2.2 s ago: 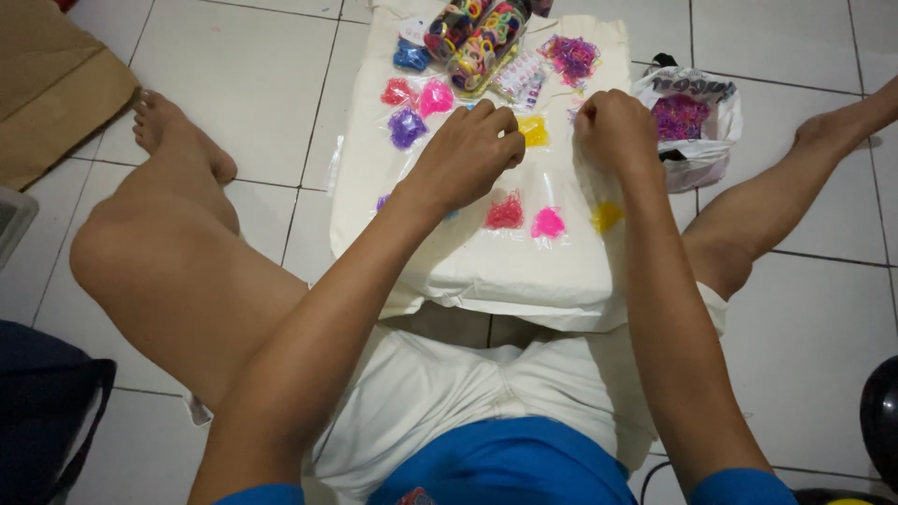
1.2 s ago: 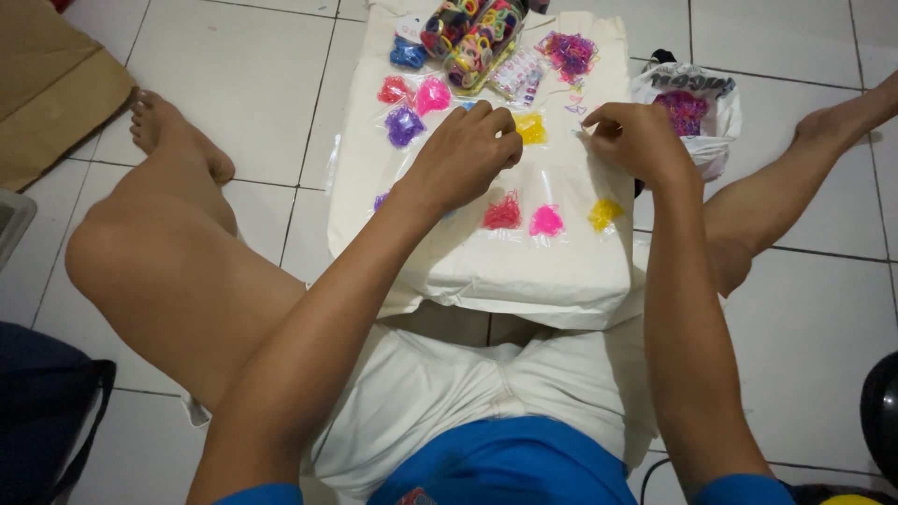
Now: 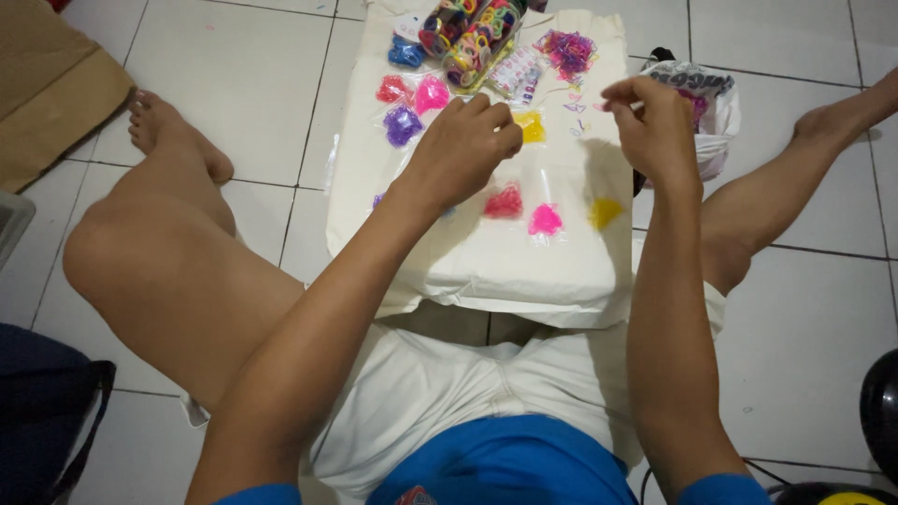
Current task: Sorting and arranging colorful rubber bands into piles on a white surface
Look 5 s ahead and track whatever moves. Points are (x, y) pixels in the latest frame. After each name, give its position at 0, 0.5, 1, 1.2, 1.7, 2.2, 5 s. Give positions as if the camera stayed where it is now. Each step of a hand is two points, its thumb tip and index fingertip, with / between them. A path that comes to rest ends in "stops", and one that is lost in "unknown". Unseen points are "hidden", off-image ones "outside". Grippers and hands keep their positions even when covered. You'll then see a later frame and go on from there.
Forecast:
clear bag of yellow rubber bands: (602, 208) (602, 208) (602, 208) (602, 208) (575, 220) (571, 229) (574, 207)
left hand: (486, 139)/(506, 146) (493, 151)/(494, 139) (499, 158)/(503, 142) (498, 161)/(502, 144) (568, 193)/(575, 156) (565, 202)/(563, 197) (270, 66)/(238, 39)
right hand: (619, 103)/(602, 94) (589, 132)/(588, 126) (604, 156)/(603, 151) (591, 179)/(591, 168) (590, 199)/(589, 189) (588, 193)/(585, 188) (589, 125)/(591, 118)

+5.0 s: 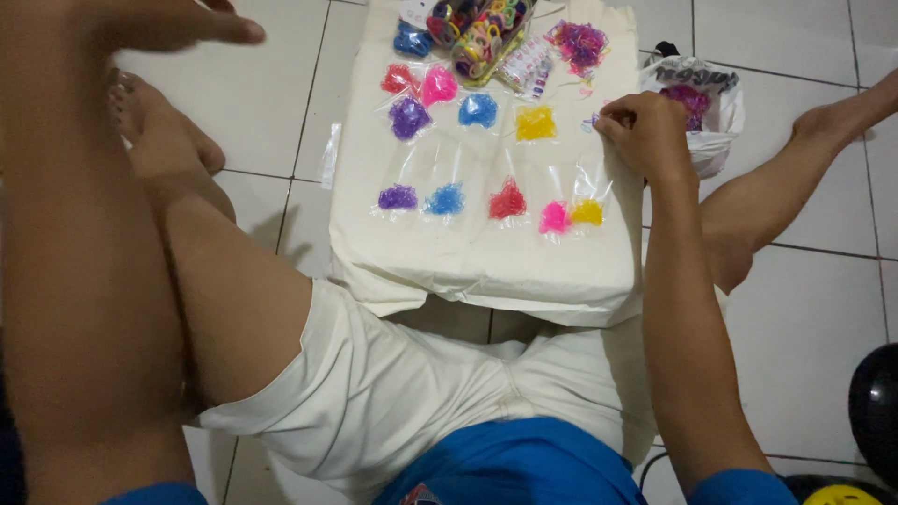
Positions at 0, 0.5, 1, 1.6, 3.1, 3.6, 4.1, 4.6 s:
clear bag of purple rubber bands: (398, 192) (398, 192) (398, 192) (398, 192) (480, 182) (407, 172) (400, 187) (400, 189)
left hand: (274, 54)/(237, 22) (389, 138)/(401, 139) (378, 152)/(396, 128) (389, 144)/(394, 150) (447, 133)/(463, 142) (373, 119)/(384, 138) (407, 151)/(386, 138) (415, 153)/(398, 134)
right hand: (598, 122)/(600, 114) (592, 123)/(593, 109) (597, 115)/(597, 115) (600, 116)/(590, 118) (542, 139)/(542, 135) (616, 109)/(611, 94) (591, 93)/(588, 94) (587, 93)/(587, 85)

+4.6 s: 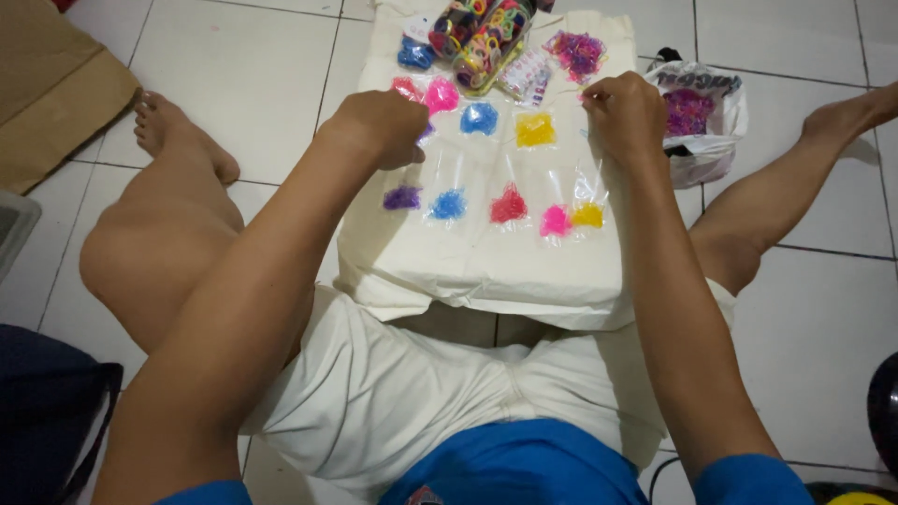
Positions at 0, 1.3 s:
left hand: (417, 160)/(401, 141) (521, 171)/(529, 130)
right hand: (585, 98)/(586, 91) (610, 176)/(604, 174)

